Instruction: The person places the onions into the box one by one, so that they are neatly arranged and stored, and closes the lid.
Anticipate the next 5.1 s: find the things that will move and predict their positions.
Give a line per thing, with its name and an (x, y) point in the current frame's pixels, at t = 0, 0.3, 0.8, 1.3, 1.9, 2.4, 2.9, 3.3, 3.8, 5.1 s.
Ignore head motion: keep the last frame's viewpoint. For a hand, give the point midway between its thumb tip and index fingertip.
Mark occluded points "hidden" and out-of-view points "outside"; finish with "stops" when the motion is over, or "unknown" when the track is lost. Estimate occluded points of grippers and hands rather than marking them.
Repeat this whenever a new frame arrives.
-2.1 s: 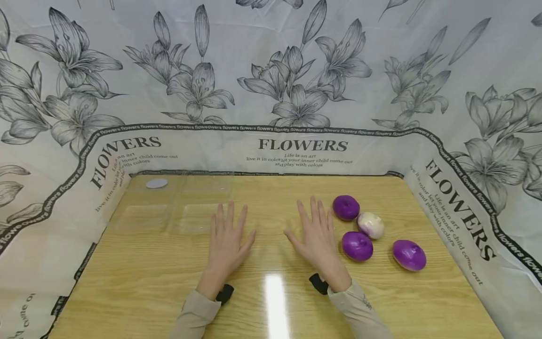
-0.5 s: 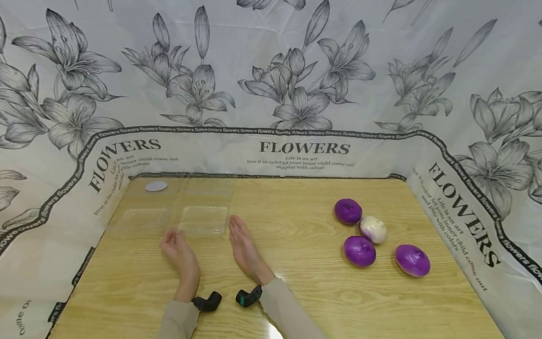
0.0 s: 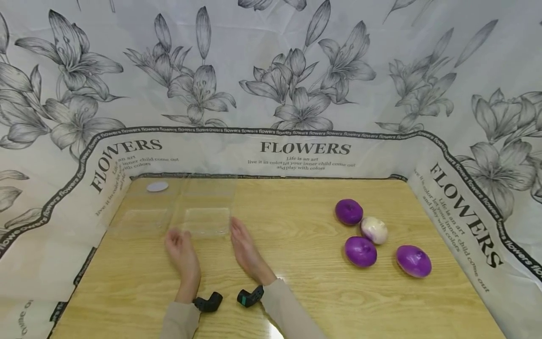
clear plastic clamshell box: (207, 214) (211, 213) (226, 213) (243, 214) (260, 214) (262, 216) stops
left hand: (191, 229) (195, 228) (213, 231) (229, 229) (243, 228) (245, 230) (246, 225) stops
right hand: (243, 224) (247, 225) (261, 226) (277, 225) (296, 223) (299, 226) (300, 227) (318, 221) (378, 224) (358, 246)

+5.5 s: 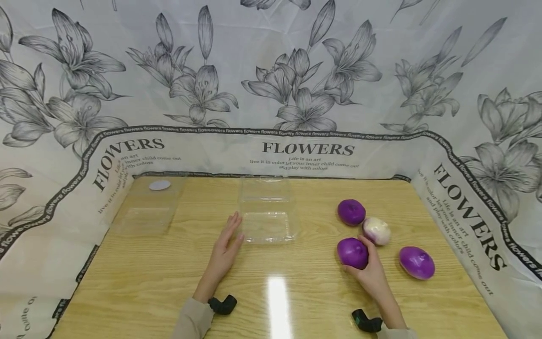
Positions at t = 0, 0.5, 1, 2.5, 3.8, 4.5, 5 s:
purple onion: (353, 253) (348, 247) (336, 231) (257, 212) (255, 220) stops
right hand: (359, 250) (354, 244) (343, 228) (266, 211) (263, 218) (292, 205) (335, 197)

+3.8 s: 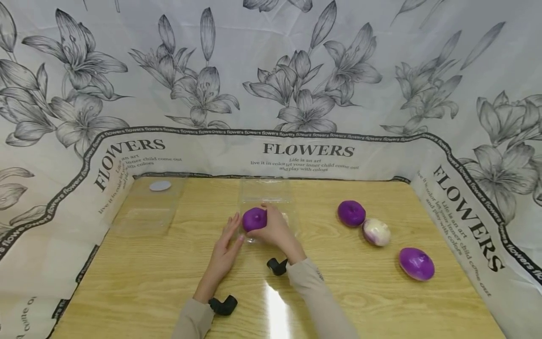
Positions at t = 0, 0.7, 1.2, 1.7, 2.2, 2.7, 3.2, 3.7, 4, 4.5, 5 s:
purple onion: (351, 214) (351, 214) (351, 214) (351, 213) (349, 212) (341, 218) (341, 219) (341, 220) (343, 214) (337, 205) (322, 203)
right hand: (264, 218) (293, 206) (335, 198) (355, 202) (353, 205) (344, 212) (345, 214) (347, 214) (348, 211) (341, 200) (327, 199)

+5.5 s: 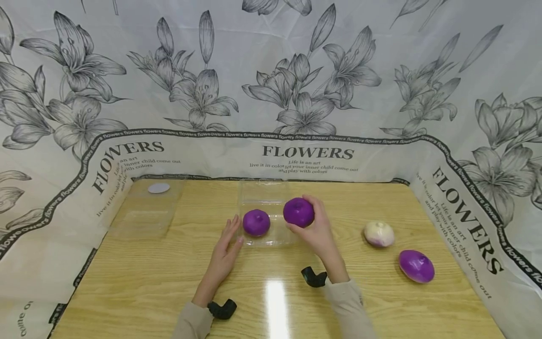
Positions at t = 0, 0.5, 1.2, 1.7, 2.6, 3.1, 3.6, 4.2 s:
purple onion: (299, 213) (282, 224) (279, 228) stops
right hand: (303, 211) (287, 222) (283, 223) (289, 222) (304, 211) (310, 204) (301, 202) (301, 201)

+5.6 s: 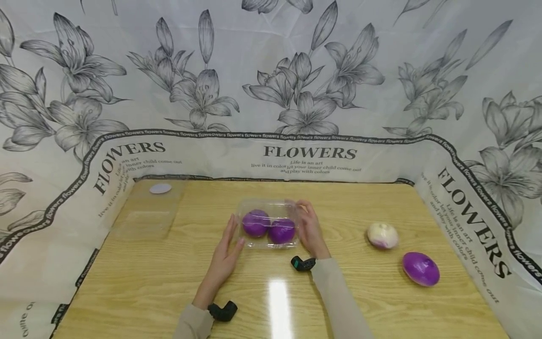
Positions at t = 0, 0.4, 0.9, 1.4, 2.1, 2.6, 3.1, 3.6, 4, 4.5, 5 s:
left hand: (247, 226) (248, 229) (248, 233) (247, 233) (251, 241) (253, 241) (252, 241) (253, 238) (247, 230) (251, 229) (252, 226)
right hand: (305, 205) (306, 205) (308, 218) (306, 227) (305, 239) (305, 242) (305, 241) (306, 240) (313, 232) (307, 228) (308, 225)

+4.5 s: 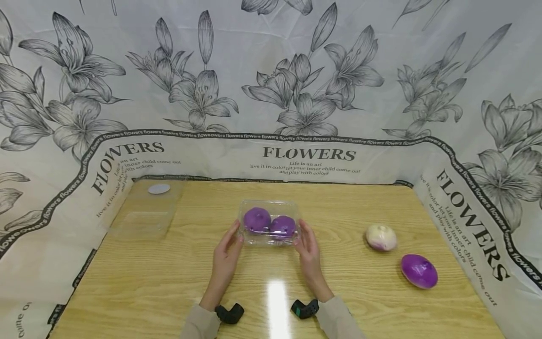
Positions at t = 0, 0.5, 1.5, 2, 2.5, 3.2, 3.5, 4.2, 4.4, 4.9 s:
clear plastic clamshell box: (269, 223) (270, 220) (274, 201) (273, 193) stops
purple onion: (257, 220) (258, 218) (262, 198) (262, 190) stops
purple onion: (283, 228) (284, 224) (286, 204) (284, 195) stops
left hand: (250, 230) (251, 227) (257, 205) (255, 195) (252, 200) (253, 199) (251, 199) (230, 222) (195, 236) (110, 248)
right hand: (306, 229) (306, 226) (308, 207) (305, 197) (306, 198) (307, 199) (307, 200) (288, 225) (269, 230) (210, 235)

